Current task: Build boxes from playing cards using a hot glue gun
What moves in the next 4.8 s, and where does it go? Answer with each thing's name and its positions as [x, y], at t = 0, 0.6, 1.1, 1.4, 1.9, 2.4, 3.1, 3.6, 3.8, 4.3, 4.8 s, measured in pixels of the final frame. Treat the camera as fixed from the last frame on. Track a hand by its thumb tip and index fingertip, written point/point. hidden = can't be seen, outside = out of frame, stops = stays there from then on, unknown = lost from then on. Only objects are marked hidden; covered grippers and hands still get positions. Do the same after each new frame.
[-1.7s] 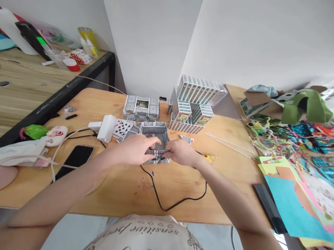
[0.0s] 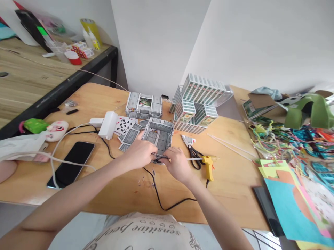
left hand: [154, 154]/[151, 160] [155, 158]/[154, 164] [153, 160]/[151, 165] [151, 159]/[148, 165] [141, 157]/[144, 163] [145, 158]/[146, 163] [139, 159]/[142, 157] [141, 157]/[140, 160] [140, 158]/[141, 161] [148, 166]/[147, 170] [136, 144]/[129, 125]
right hand: [161, 159]/[163, 162] [163, 160]/[163, 165] [162, 163]/[163, 166] [162, 163]/[162, 167] [162, 163]/[162, 167] [160, 163]/[160, 165] [167, 167]/[166, 159] [164, 164]/[166, 166] [163, 164]/[167, 167] [169, 161]/[166, 154] [155, 166]/[177, 144]

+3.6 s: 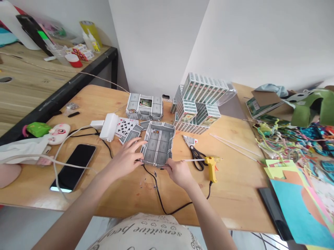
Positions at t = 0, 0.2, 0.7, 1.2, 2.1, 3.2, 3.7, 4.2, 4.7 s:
open gray playing-card box: [158, 144] [158, 145] [155, 145] [156, 143] [158, 148] [153, 140] stops
yellow hot glue gun: [211, 166] [211, 166] [211, 166] [211, 166] [211, 166] [218, 162] [192, 160] [187, 157] [190, 156]
left hand: [142, 159]/[141, 163] [141, 160]/[142, 163] [149, 168]/[148, 172] [137, 146]/[129, 127] [141, 149]/[138, 153] [149, 158]/[150, 159] stops
right hand: [166, 166]/[168, 168] [165, 166]/[168, 168] [171, 163]/[167, 155] [156, 169]/[178, 146] [180, 140]/[184, 131] [212, 164]/[221, 163] [186, 163]/[184, 169] [182, 159]/[182, 169] [186, 158]/[185, 168]

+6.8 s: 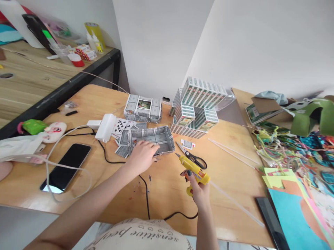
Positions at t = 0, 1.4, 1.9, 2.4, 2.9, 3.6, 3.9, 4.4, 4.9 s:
open gray playing-card box: [151, 142] [150, 142] [150, 141] [152, 141] [153, 141] [156, 144] [158, 145] [158, 146] [160, 146]
yellow hot glue gun: [194, 171] [173, 164] [168, 170] [186, 171] [191, 170] [206, 166] [207, 169] stops
left hand: [155, 157]/[158, 151] [148, 158]/[148, 158] [148, 158]/[146, 159] [159, 156]/[155, 158] [158, 154]/[155, 158] [154, 138]/[146, 146] [155, 139]/[149, 146] [156, 142]/[150, 147] [158, 144]/[153, 148]
right hand: [188, 172]/[183, 176] [167, 166]/[164, 167] [167, 172]/[170, 176] [179, 172]/[177, 175] [184, 172]/[180, 174] [202, 170]/[211, 167] [186, 160]/[187, 153] [163, 154]/[162, 141] [165, 155]/[165, 143]

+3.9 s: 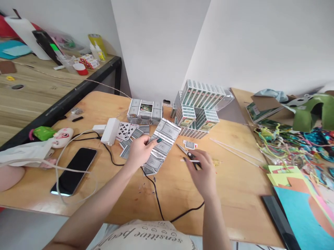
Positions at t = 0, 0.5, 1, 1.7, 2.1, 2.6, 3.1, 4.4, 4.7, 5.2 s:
open gray playing-card box: [161, 146] [161, 146] [163, 147] [164, 148] [165, 148] [166, 148] [165, 147] [150, 151] stops
left hand: [158, 140]/[153, 147] [159, 143]/[154, 148] [161, 145]/[157, 149] [162, 145]/[156, 150] [164, 147]/[155, 152] [162, 150]/[157, 154] [164, 155]/[160, 136] [150, 150]/[153, 141] [150, 149]/[153, 142] [150, 150]/[151, 143]
right hand: [189, 159]/[189, 152] [166, 154]/[165, 141] [168, 155]/[168, 143] [169, 155]/[167, 143] [170, 157]/[168, 148] [171, 155]/[170, 146] [170, 156]/[168, 147] [157, 151]/[158, 141] [158, 151]/[157, 142] [157, 151]/[156, 143]

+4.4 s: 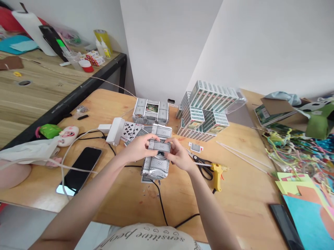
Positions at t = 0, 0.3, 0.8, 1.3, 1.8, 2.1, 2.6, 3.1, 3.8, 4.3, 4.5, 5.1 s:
open gray playing-card box: [157, 153] [157, 153] [156, 154] [155, 155] [156, 154] [157, 154] [160, 155] [165, 156] [165, 153] [165, 153] [165, 153] [169, 152]
left hand: [157, 153]/[160, 143] [158, 153]/[160, 144] [157, 153]/[159, 146] [157, 154]/[158, 146] [158, 154]/[158, 147] [158, 154]/[160, 146] [153, 147]/[155, 139] [149, 152]/[149, 152] [168, 160]/[161, 164] [140, 150]/[142, 137] [149, 158]/[152, 149] [151, 158]/[147, 139]
right hand: [165, 154]/[165, 144] [165, 155]/[164, 145] [165, 154]/[163, 146] [164, 155]/[163, 148] [165, 155]/[163, 148] [166, 155]/[164, 147] [172, 155]/[173, 142] [185, 169]/[183, 160] [180, 164]/[174, 161] [186, 166]/[186, 159] [179, 171]/[181, 161] [183, 172]/[187, 161]

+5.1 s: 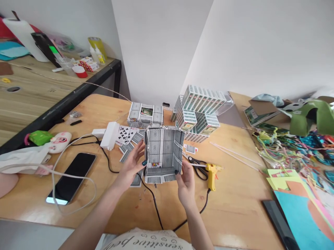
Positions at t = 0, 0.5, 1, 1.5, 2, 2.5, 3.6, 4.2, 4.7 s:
open gray playing-card box: [163, 154] [164, 159] [166, 157] [166, 161] [165, 161] [165, 161] [164, 160] [167, 159] [161, 160]
left hand: [146, 161]/[142, 142] [151, 174]/[143, 142] [151, 172]/[147, 148] [152, 172]/[157, 159] [151, 172]/[157, 160] [151, 172]/[159, 161] [153, 172]/[154, 160] [160, 183]/[151, 168] [160, 147]/[165, 138]
right hand: [178, 173]/[182, 162] [179, 171]/[184, 161] [189, 159]/[191, 149] [185, 164]/[188, 155] [185, 162]/[189, 156] [184, 164]/[188, 158] [184, 160]/[185, 155] [178, 148]/[178, 140] [172, 148]/[176, 143]

